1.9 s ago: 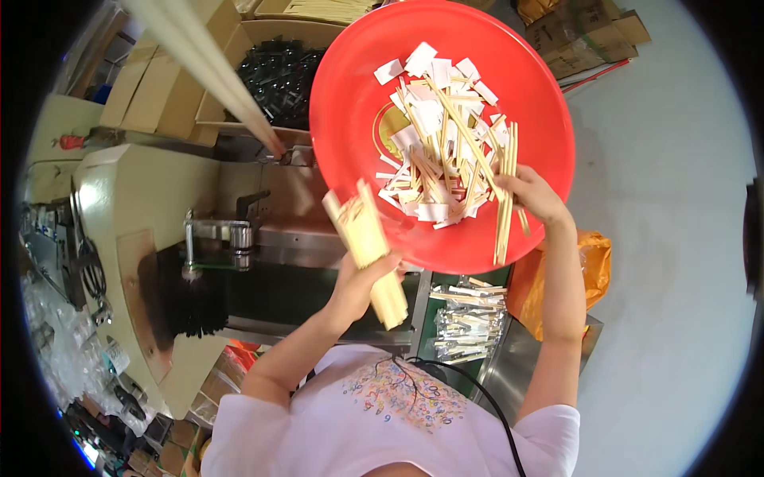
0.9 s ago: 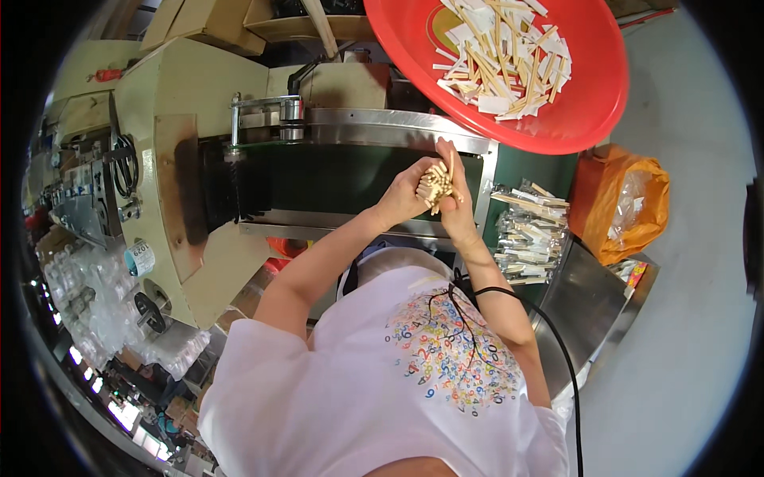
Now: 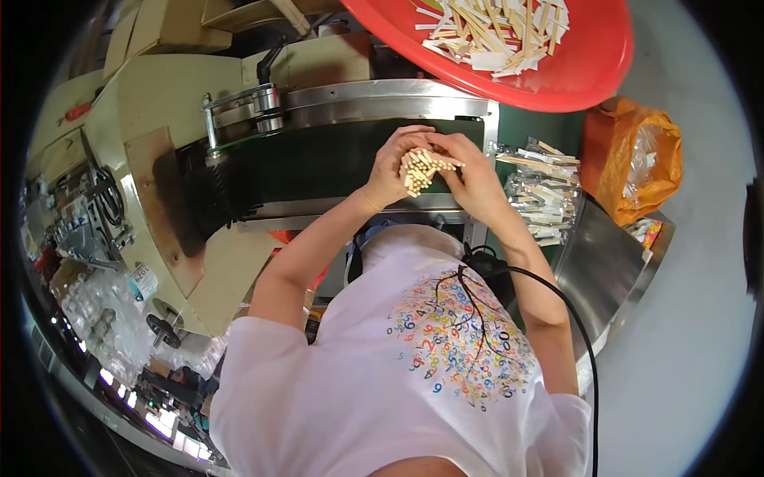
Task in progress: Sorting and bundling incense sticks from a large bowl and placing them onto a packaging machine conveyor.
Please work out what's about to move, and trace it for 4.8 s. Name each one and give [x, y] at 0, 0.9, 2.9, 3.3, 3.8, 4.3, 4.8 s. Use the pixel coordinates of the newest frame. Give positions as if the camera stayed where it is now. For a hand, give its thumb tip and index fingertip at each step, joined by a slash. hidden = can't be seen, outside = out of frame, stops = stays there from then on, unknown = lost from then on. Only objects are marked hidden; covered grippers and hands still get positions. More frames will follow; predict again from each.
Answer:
bundle of pale wooden sticks: [424, 169] [411, 193] outside outside hidden hidden hidden
left hand: [436, 167]/[427, 147] [432, 190]/[424, 170] outside unknown
right hand: [442, 169]/[433, 138] [423, 147]/[422, 137] [537, 109]/[530, 106] [539, 35]/[536, 36] outside outside outside

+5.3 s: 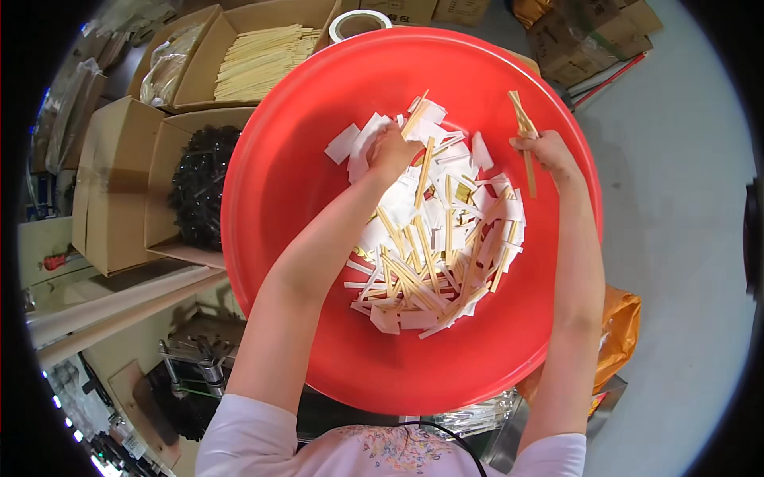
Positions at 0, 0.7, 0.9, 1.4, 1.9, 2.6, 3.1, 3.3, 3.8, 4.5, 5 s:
bundle of pale wooden sticks: [525, 141] [494, 179] [506, 205] [483, 227] [444, 240] [502, 187] [453, 173] [494, 152] [483, 158] [469, 183] [552, 195]
small handful of pale wooden sticks: [408, 123] [396, 108] [430, 139] [423, 124] [424, 216] [368, 169] [384, 181] [369, 127] [416, 188] [404, 174] [393, 147]
left hand: [414, 147]/[401, 143] [397, 129]/[382, 122] [429, 158]/[406, 144] [422, 149]/[412, 147] [426, 232]/[399, 222] [365, 190]/[360, 191] [382, 188]/[374, 180] [371, 142]/[359, 140] [423, 198]/[410, 189] [397, 187]/[390, 183] [393, 171]/[380, 162]
right hand: [511, 136]/[515, 143] [481, 181]/[486, 181] [495, 204]/[501, 210] [476, 234]/[488, 239] [435, 247]/[447, 239] [483, 190]/[487, 198] [447, 179]/[458, 183] [481, 160]/[490, 170] [475, 165]/[485, 166] [460, 190]/[469, 191] [543, 174]/[541, 178]

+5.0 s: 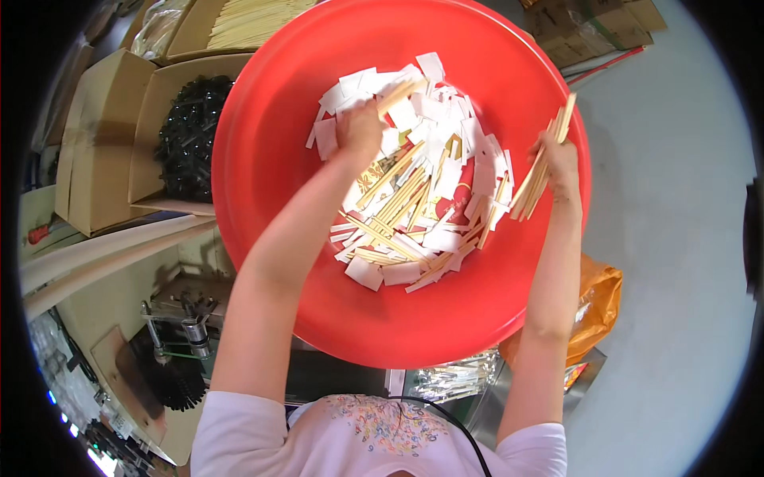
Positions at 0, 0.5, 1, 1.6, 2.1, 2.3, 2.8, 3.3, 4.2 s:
bundle of pale wooden sticks: [543, 159] [509, 196] [497, 187] [492, 207] [440, 292] [400, 350] [341, 404] [342, 413] [304, 389]
small handful of pale wooden sticks: [388, 101] [404, 153] [413, 172] [400, 174] hidden hidden hidden hidden hidden
left hand: [386, 125]/[374, 116] [404, 158]/[396, 150] [412, 175]/[402, 165] [419, 190]/[409, 179] [454, 277]/[459, 250] [418, 358]/[428, 309] [351, 407]/[350, 384] [352, 410]/[345, 396] [285, 365]/[291, 363]
right hand: [535, 138]/[533, 141] [498, 181]/[506, 190] [486, 182]/[496, 192] [494, 184]/[492, 183] [468, 275]/[454, 260] [432, 336]/[414, 309] [326, 427]/[343, 391] [326, 434]/[335, 376] [391, 409]/[379, 376]

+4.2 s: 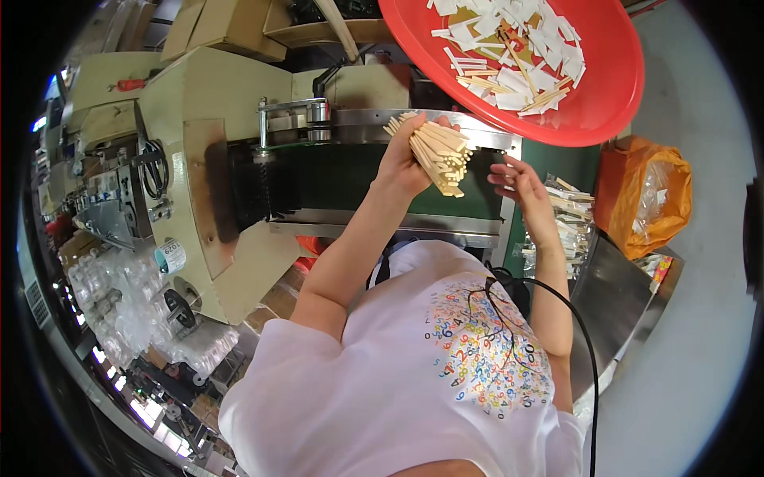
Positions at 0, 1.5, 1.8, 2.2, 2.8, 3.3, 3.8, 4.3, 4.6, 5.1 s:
bundle of pale wooden sticks: [436, 153] outside hidden hidden hidden hidden hidden hidden hidden hidden
thin bundle of pale wooden sticks: hidden hidden hidden hidden [580, 78] [560, 72] [591, 71] [579, 70] [553, 56] [492, 19]
left hand: [424, 114]/[428, 119] outside outside [494, 100]/[497, 82] [499, 59]/[491, 61] [558, 63]/[562, 64] [541, 30]/[536, 34] [576, 56]/[542, 15] [558, 51]/[548, 35] [498, 6]/[508, 13]
right hand: [526, 172]/[506, 159] [520, 138]/[512, 127] [536, 56]/[541, 65] [546, 60]/[554, 66] [568, 52]/[569, 62] [563, 44]/[555, 53] [587, 45]/[582, 53] [582, 48]/[578, 58] [548, 19]/[544, 30] [526, 83]/[530, 77]

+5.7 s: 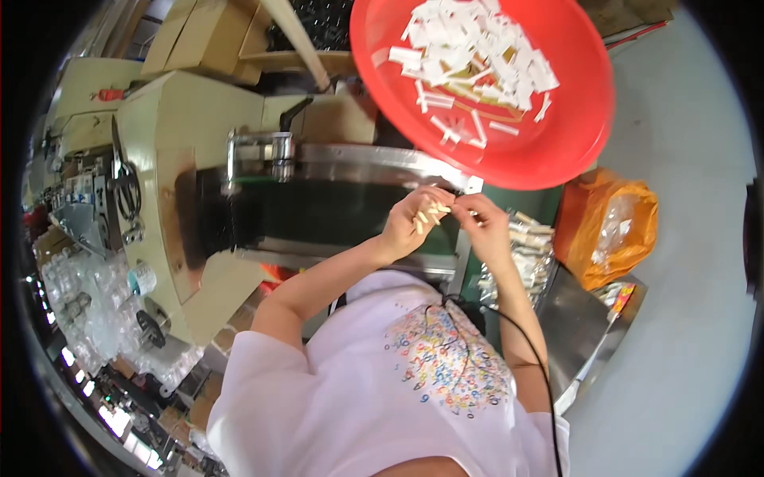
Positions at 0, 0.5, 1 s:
thin bundle of pale wooden sticks: [430, 215] [419, 236] [418, 189]
left hand: [443, 206]/[445, 194] [424, 231]/[426, 222] [389, 138]/[404, 143]
right hand: [459, 207]/[459, 202] [464, 250]/[460, 247] [472, 238]/[466, 236]

